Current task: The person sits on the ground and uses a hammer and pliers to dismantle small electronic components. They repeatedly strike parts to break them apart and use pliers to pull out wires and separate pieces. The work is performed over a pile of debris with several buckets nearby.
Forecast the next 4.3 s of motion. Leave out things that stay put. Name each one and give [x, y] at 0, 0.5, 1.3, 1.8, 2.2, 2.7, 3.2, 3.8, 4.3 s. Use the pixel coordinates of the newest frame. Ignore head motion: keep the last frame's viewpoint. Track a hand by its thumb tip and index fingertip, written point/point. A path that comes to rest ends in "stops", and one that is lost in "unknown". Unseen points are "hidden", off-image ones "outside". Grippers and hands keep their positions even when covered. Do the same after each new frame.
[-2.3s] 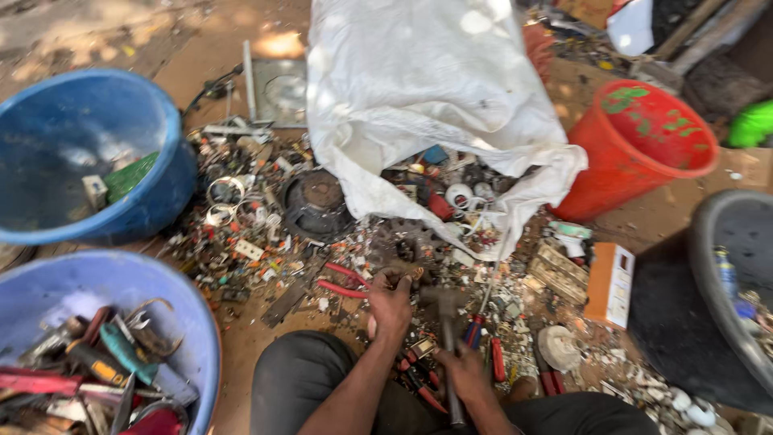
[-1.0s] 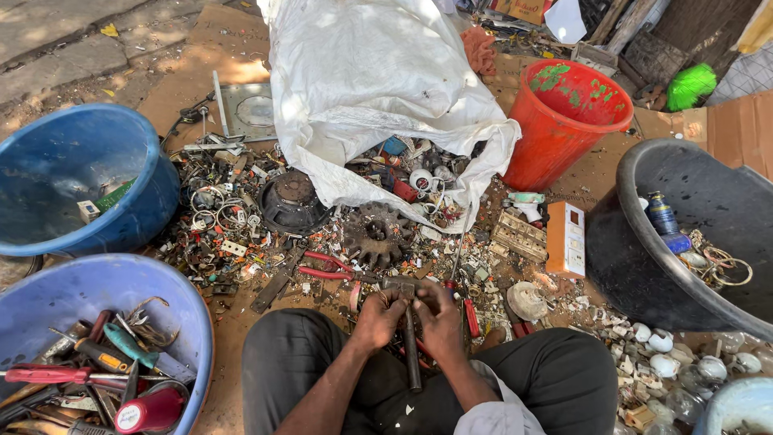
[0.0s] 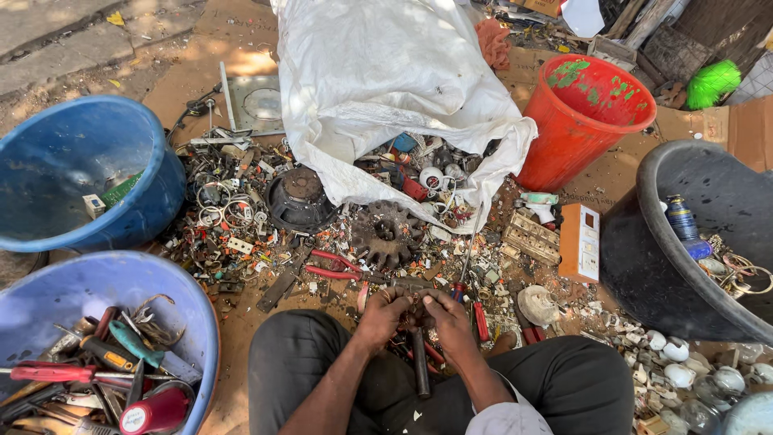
metal hammer: [418, 341] [418, 341] [418, 341] [413, 321] [401, 267] [400, 263] [414, 309] [422, 332] [422, 332]
small copper coil component: [414, 308] [411, 300] [410, 302] [368, 260] [368, 262] [368, 262] [375, 264] [396, 299] [418, 315]
left hand: [410, 299]/[413, 303] [408, 300]/[409, 293] [402, 291]/[408, 286] [366, 267]/[359, 261] [367, 270]/[362, 263] [367, 272]/[362, 263] [372, 262]/[373, 252] [397, 306]/[402, 281] [408, 283]/[428, 291]
right hand: [424, 303]/[416, 300] [421, 304]/[424, 297] [415, 297]/[413, 289] [405, 318]/[404, 328] [402, 298]/[416, 273] [403, 289]/[418, 261] [408, 320]/[409, 319] [437, 310]/[442, 282] [414, 321]/[427, 289]

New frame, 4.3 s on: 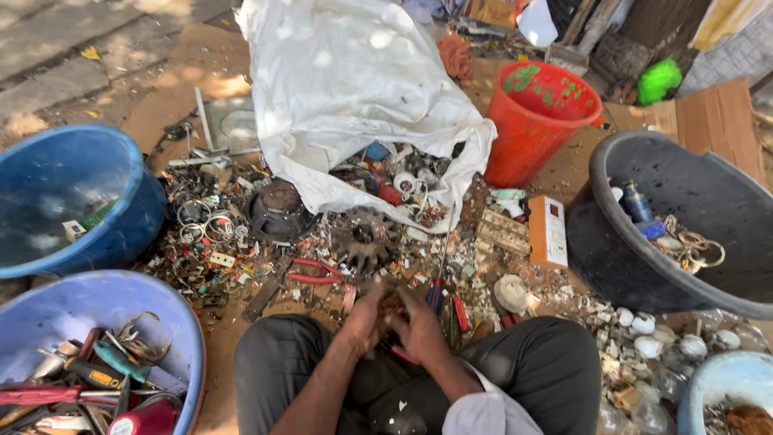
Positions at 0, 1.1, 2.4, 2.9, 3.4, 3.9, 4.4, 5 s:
metal hammer: [400, 327] [400, 327] [400, 327] [400, 327] [390, 323] [393, 283] [384, 261] [382, 265]
small motor part: hidden hidden hidden [422, 294] [359, 259] [343, 268] stops
left hand: [382, 281]/[402, 287] [315, 272]/[316, 263] [354, 259]/[351, 270] [404, 293]/[407, 282] [344, 270]/[346, 278] [339, 278]/[342, 282] [341, 276]/[343, 280] [345, 272]/[349, 285]
right hand: [389, 315]/[399, 283] [713, 357]/[707, 361] [467, 283]/[462, 277] [430, 295]/[424, 282] [388, 306]/[400, 299] [393, 310]/[401, 295] [385, 283]/[392, 260] [384, 285]/[389, 263]

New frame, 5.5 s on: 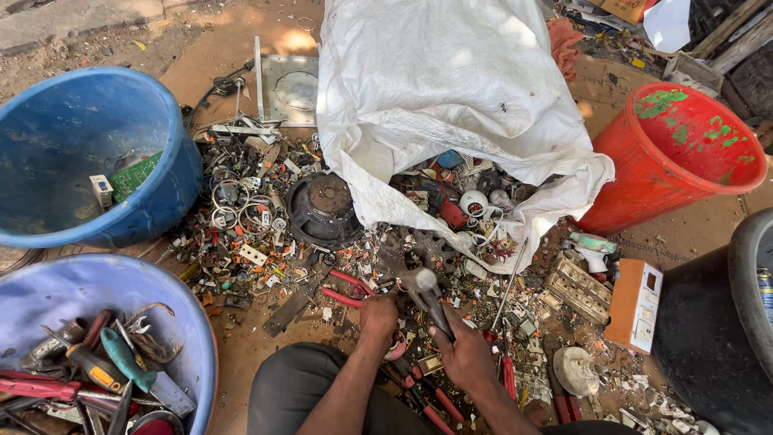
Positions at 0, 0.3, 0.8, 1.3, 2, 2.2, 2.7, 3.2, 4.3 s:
metal hammer: [435, 309] [452, 340] [454, 402] [454, 402] [454, 402] [454, 402] [454, 402] [454, 402] [443, 314]
small motor part: [391, 294] [397, 293] [430, 325] [422, 330] [434, 329] [432, 329] [425, 313] [423, 313] [390, 290]
left hand: [393, 296]/[399, 308] [398, 291]/[406, 302] [436, 330]/[429, 340] [415, 335]/[422, 331] [430, 318]/[434, 334] [430, 316]/[432, 330] [425, 309]/[435, 312] [424, 312]/[430, 315] [392, 289]/[396, 288]
right hand: [433, 330]/[445, 304] [443, 358]/[461, 340] [461, 352]/[473, 326] [469, 341]/[464, 334] [451, 339]/[439, 342] [443, 342]/[434, 346] [445, 338]/[433, 339] [459, 326]/[448, 336] [442, 328]/[449, 320]

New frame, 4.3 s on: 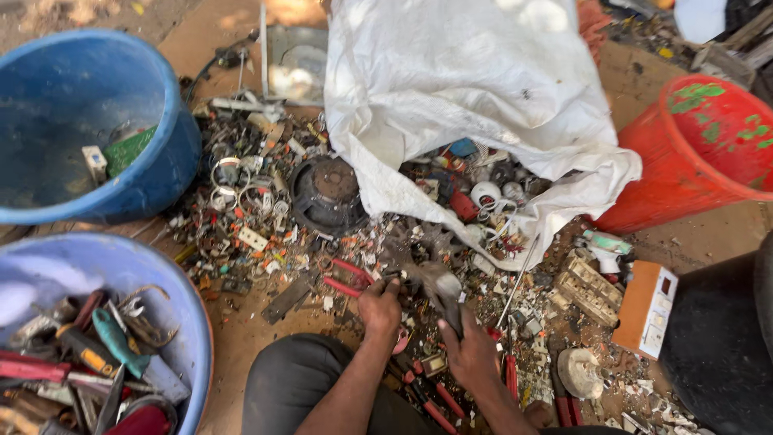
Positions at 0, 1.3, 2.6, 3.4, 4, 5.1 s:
metal hammer: [449, 308] [503, 327] [464, 318] [457, 378] stops
small motor part: [394, 279] [392, 277] [396, 278] [406, 289] [415, 297] [430, 341]
left hand: [396, 279]/[400, 278] [397, 281]/[401, 282] [396, 280]/[394, 279] [407, 289]/[412, 291] [413, 309]/[418, 306] [433, 339]/[430, 349]
right hand: [446, 322]/[453, 314] [461, 319]/[460, 315] [458, 312]/[455, 314] [449, 319]/[457, 301] [452, 322]/[441, 316] [478, 349]/[468, 348]

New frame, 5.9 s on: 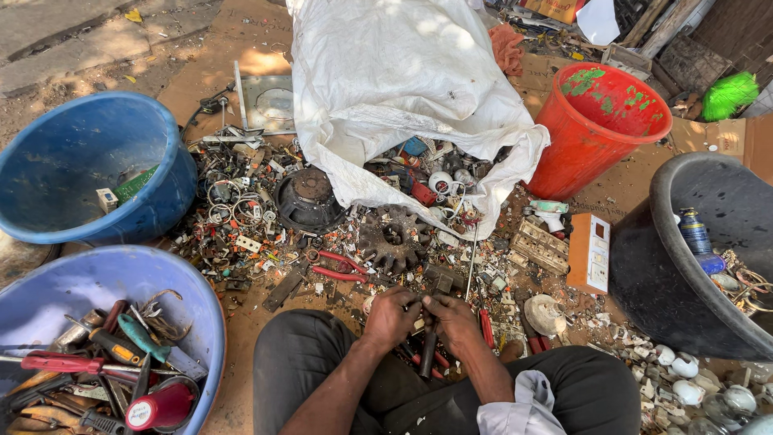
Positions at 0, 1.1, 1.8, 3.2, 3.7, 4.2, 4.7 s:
metal hammer: [431, 336] [431, 336] [431, 336] [431, 336] [431, 336] [433, 313] [438, 289]
small motor part: [418, 302] [420, 298] [403, 269] [393, 266] [386, 264] stops
left hand: [417, 304]/[418, 296] [417, 301]/[417, 305] [402, 273]/[405, 272] [393, 279]/[391, 275] [388, 269]/[392, 268] [383, 265]/[383, 266] [383, 262]/[381, 260]
right hand: [426, 300]/[423, 304] [428, 294]/[422, 302] [495, 251]/[489, 254] [425, 283]/[424, 283] [417, 297]/[411, 288] [432, 310]/[438, 303] [426, 296]/[429, 300]

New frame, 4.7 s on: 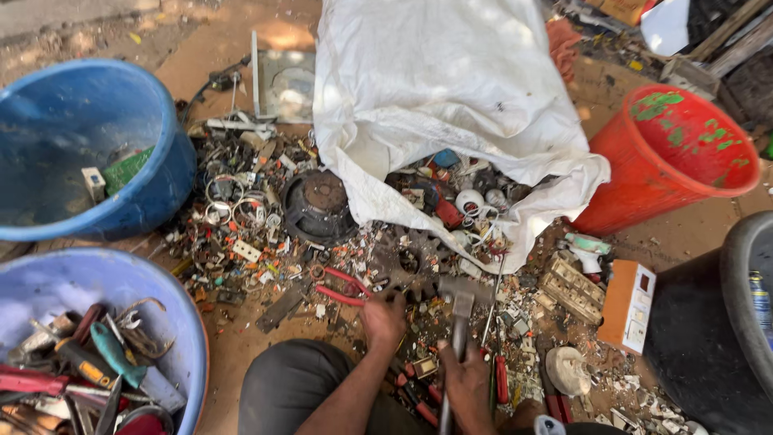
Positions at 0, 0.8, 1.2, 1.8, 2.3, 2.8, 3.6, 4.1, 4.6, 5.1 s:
metal hammer: [458, 336] [431, 307] [467, 314] [430, 307] [428, 310] [442, 315] [443, 338] [443, 364] stops
small motor part: [394, 292] [394, 291] [392, 293] [392, 292] [390, 295] [390, 299] [408, 304] [447, 347] [449, 360] hidden
left hand: [398, 292]/[395, 288] [399, 298]/[396, 289] [399, 297]/[397, 294] [398, 296]/[395, 291] [399, 297]/[395, 285] [403, 291]/[393, 283] [415, 303]/[415, 301] [447, 352]/[448, 349] [448, 364]/[451, 368] [401, 306]/[397, 305]
right hand: [442, 342]/[445, 344] [437, 328]/[442, 315] [445, 326]/[449, 311] [436, 328]/[444, 315] [434, 327]/[447, 305] [440, 329]/[450, 313] [431, 347]/[436, 358] [460, 343]/[454, 347] [458, 356]/[451, 361] [463, 352]/[469, 347]

